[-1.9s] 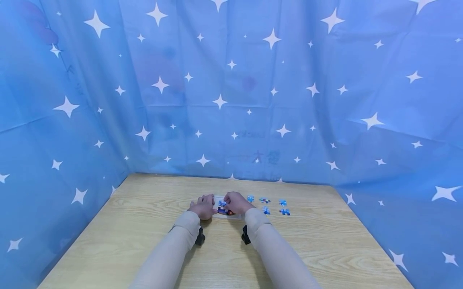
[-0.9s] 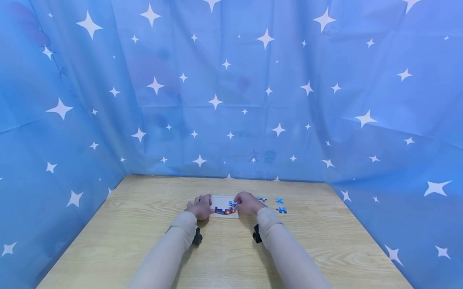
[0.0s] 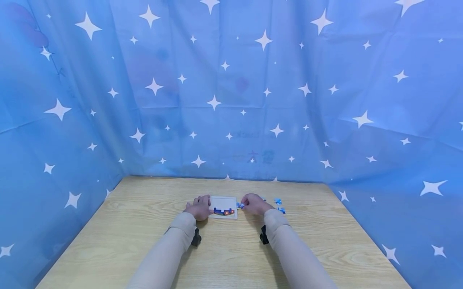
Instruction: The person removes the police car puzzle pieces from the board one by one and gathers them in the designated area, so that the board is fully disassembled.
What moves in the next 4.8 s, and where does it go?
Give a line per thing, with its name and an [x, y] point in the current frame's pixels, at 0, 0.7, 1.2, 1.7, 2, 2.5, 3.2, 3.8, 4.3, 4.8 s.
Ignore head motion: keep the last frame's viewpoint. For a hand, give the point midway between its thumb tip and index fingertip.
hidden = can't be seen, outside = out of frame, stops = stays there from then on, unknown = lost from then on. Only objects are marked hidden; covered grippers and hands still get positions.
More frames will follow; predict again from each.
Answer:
right hand: [248, 207] [255, 208] [255, 209] [245, 208] [239, 214] stops

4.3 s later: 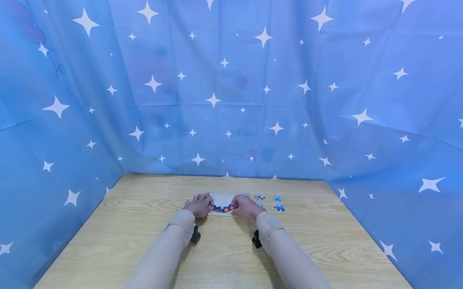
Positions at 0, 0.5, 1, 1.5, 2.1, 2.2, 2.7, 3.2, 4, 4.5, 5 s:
red, orange and blue puzzle piece: [229, 208] [229, 208] [229, 208] [230, 209] [230, 208] [231, 208] [237, 207] [246, 207] [260, 206] [264, 208] [272, 211]
right hand: [237, 211] [237, 211] [237, 212] [237, 212] [237, 212] [238, 211] [244, 212] [253, 211] [268, 211] [273, 212] [280, 215]

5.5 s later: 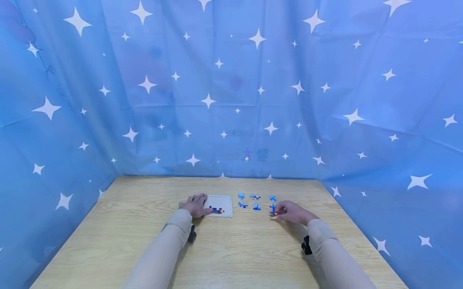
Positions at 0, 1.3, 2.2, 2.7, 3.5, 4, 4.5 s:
right hand: [282, 217] [285, 216] [269, 205] [261, 205] [248, 207] [238, 207] [228, 208]

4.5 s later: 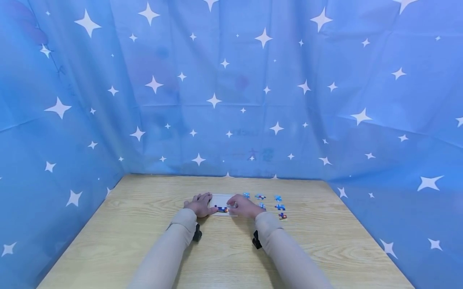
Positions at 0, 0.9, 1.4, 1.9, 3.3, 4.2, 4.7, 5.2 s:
dark blue puzzle piece with orange tab: [224, 210] [223, 209] [224, 208] [225, 206] [245, 206] [261, 208] [263, 211] [263, 216]
right hand: [233, 208] [230, 211] [231, 211] [233, 209] [254, 209] [270, 212] [273, 215] [273, 218]

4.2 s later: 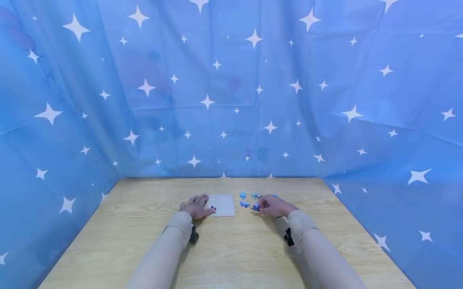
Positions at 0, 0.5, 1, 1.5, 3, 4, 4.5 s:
dark blue puzzle piece with orange tab: [257, 207] [259, 210] [259, 215] stops
right hand: [266, 211] [269, 213] [269, 217] [269, 218] [261, 213] [244, 209] [235, 209]

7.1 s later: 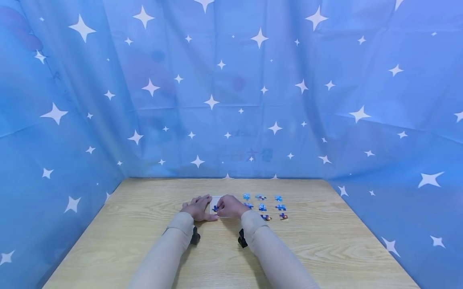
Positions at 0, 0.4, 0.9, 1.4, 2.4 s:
dark blue corner puzzle piece: [216, 209] [220, 208] [227, 206] [236, 206] [247, 212]
right hand: [223, 212] [225, 211] [233, 210] [242, 209] [254, 215]

